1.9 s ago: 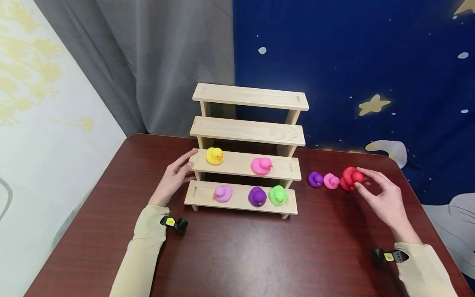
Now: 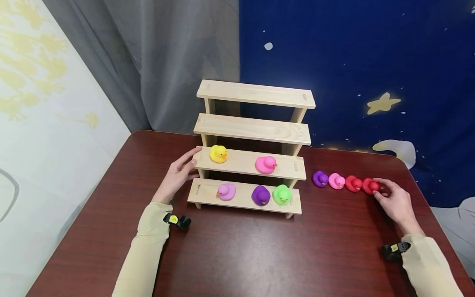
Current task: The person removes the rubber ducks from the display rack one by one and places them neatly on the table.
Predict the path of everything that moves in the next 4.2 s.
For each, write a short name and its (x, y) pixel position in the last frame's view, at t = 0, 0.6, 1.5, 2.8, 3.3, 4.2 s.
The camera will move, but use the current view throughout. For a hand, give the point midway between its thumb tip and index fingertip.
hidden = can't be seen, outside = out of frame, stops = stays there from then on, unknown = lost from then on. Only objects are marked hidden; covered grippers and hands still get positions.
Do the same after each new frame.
right hand: (372, 187) (371, 185) (357, 173) (308, 163) (282, 160) (266, 161)

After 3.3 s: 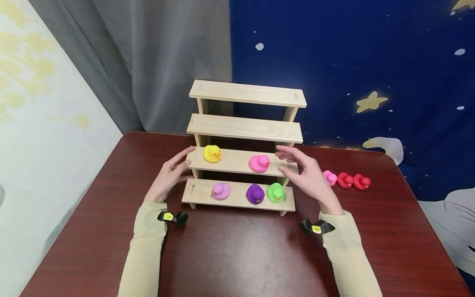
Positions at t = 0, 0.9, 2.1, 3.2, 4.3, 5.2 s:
pink rubber duck: (259, 163) (261, 163) (293, 165) (314, 176) (316, 192) (315, 191)
right hand: (275, 158) (260, 160) (293, 163) (316, 175) (316, 191) (315, 190)

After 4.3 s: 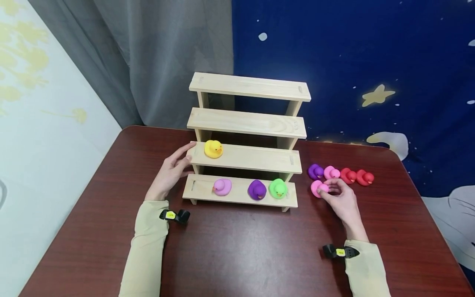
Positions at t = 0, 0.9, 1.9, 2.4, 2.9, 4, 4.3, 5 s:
right hand: (319, 187) (318, 187) (315, 174) (301, 167) (275, 166) (222, 159) (216, 151) (211, 151)

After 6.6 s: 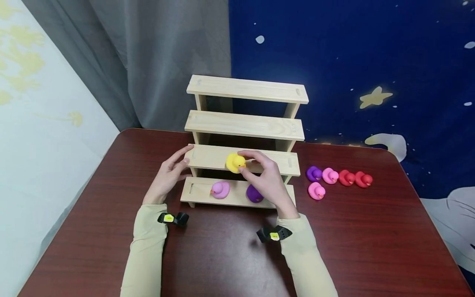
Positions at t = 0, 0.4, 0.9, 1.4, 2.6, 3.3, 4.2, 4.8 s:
yellow rubber duck: (235, 163) (244, 165) (258, 167) (272, 170) (309, 174) (321, 182) (338, 188) (334, 194)
right hand: (235, 162) (244, 164) (258, 166) (273, 169) (312, 174) (324, 183) (339, 188) (335, 193)

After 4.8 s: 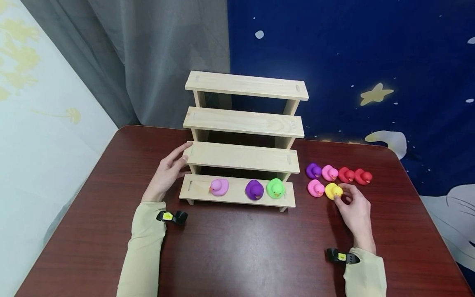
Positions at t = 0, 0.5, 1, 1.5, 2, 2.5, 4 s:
green rubber duck: (275, 188) (275, 188) (275, 188) (275, 188) (275, 188) (276, 189) (288, 188)
left hand: (186, 148) (181, 150) (170, 154) (167, 166) (168, 179) (183, 187) (189, 185)
right hand: (335, 191) (335, 189) (327, 181) (309, 179) (290, 185) (275, 189) (288, 190)

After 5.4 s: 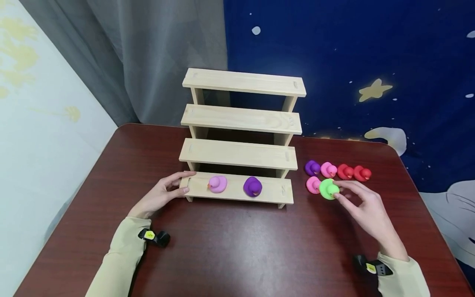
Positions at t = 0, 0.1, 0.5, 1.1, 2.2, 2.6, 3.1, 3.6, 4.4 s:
green rubber duck: (329, 189) (333, 190) (349, 195) (352, 191) (347, 189) stops
right hand: (331, 190) (335, 191) (352, 195) (355, 191) (354, 185) (351, 183) (328, 186) (302, 187) (270, 190)

